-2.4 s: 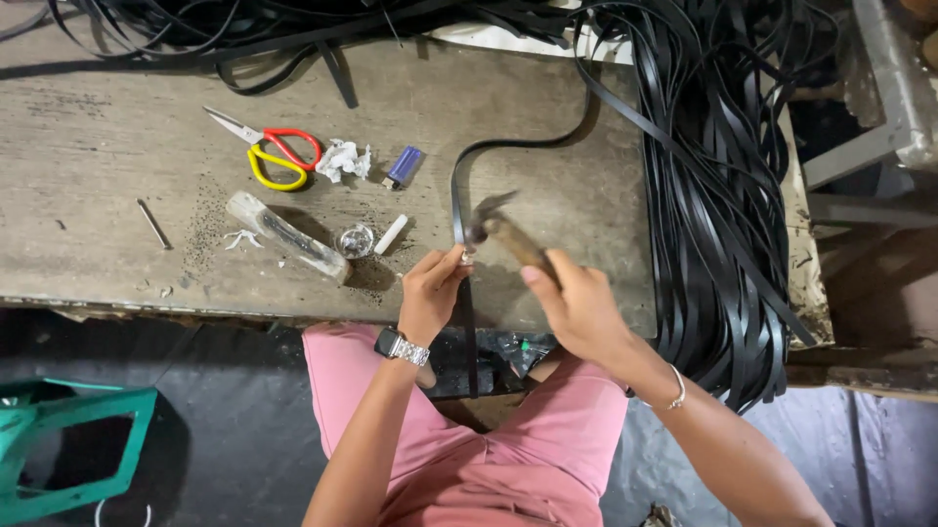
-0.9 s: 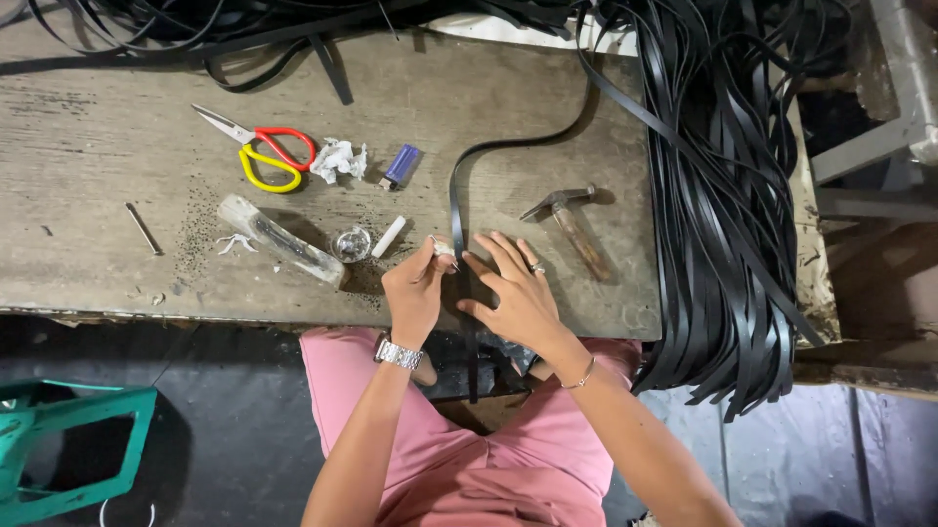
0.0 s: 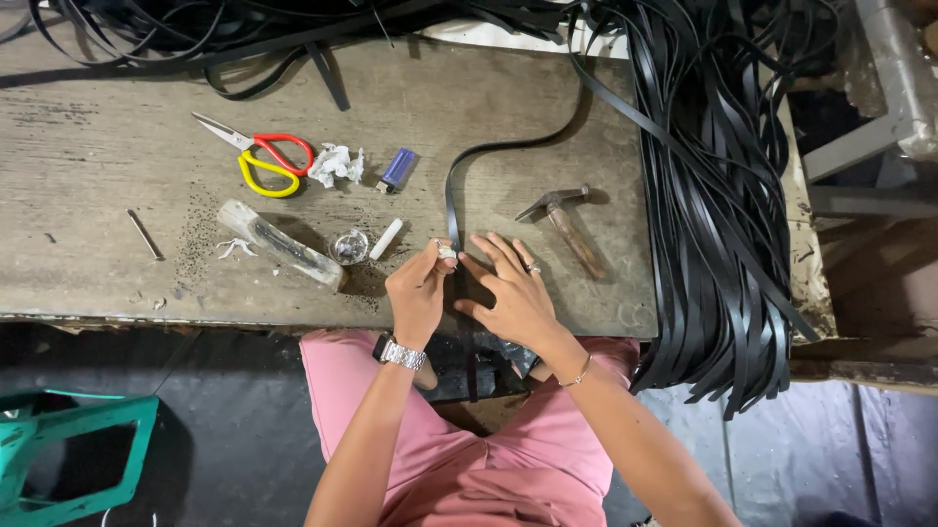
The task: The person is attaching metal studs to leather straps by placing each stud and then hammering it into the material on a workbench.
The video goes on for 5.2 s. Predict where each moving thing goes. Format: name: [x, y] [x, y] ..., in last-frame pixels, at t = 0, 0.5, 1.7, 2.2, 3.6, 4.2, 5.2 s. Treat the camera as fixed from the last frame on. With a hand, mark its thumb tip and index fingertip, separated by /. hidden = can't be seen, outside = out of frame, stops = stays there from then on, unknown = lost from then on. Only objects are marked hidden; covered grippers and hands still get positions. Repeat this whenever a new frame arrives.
hammer with wooden handle: [569, 228] [569, 228] [563, 226] [549, 247] [569, 226] [569, 226] [523, 242]
left hand: [442, 258]/[444, 239] [442, 257]/[444, 241] [460, 265]/[457, 241] [459, 269]/[457, 243] [441, 252]/[426, 228] [448, 254]/[438, 232] [461, 267]/[455, 240]
right hand: [451, 307]/[461, 256] [451, 307]/[460, 256] [547, 247]/[573, 239] [548, 283]/[551, 268] [456, 305]/[460, 257] [456, 304]/[462, 261] [525, 275]/[549, 289]

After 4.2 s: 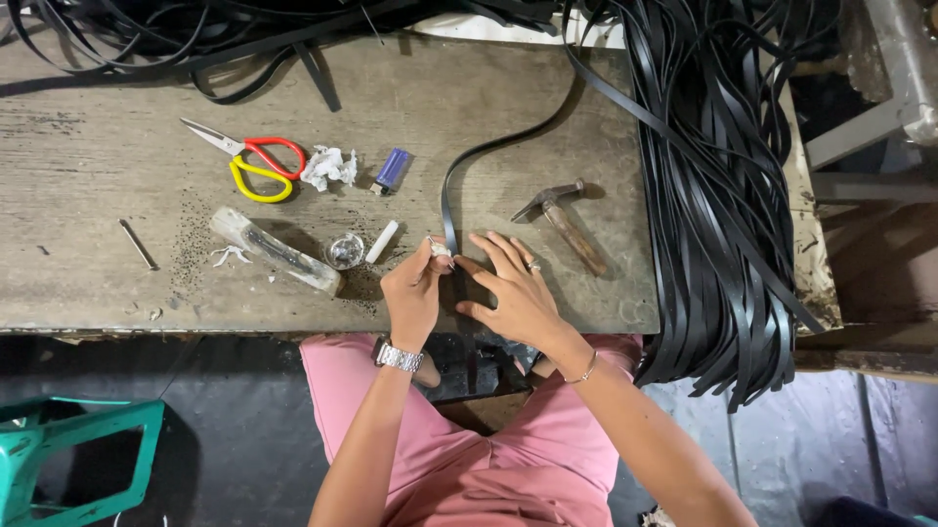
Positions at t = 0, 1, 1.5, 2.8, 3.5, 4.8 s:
hammer with wooden handle: [566, 224] [520, 244] [498, 252] [570, 222] [570, 222] [545, 241]
small white-topped metal punch: [440, 252] [458, 256] [463, 261] [431, 246] [439, 249] [459, 259]
left hand: [445, 256]/[434, 235] [458, 269]/[451, 242] [458, 269]/[459, 245] [433, 252]/[417, 230] [438, 256]/[425, 233] [459, 266]/[459, 249]
right hand: [454, 307]/[459, 263] [523, 278]/[548, 291] [506, 292]/[524, 278] [455, 302]/[456, 259] [455, 301]/[457, 258] [545, 270]/[552, 255]

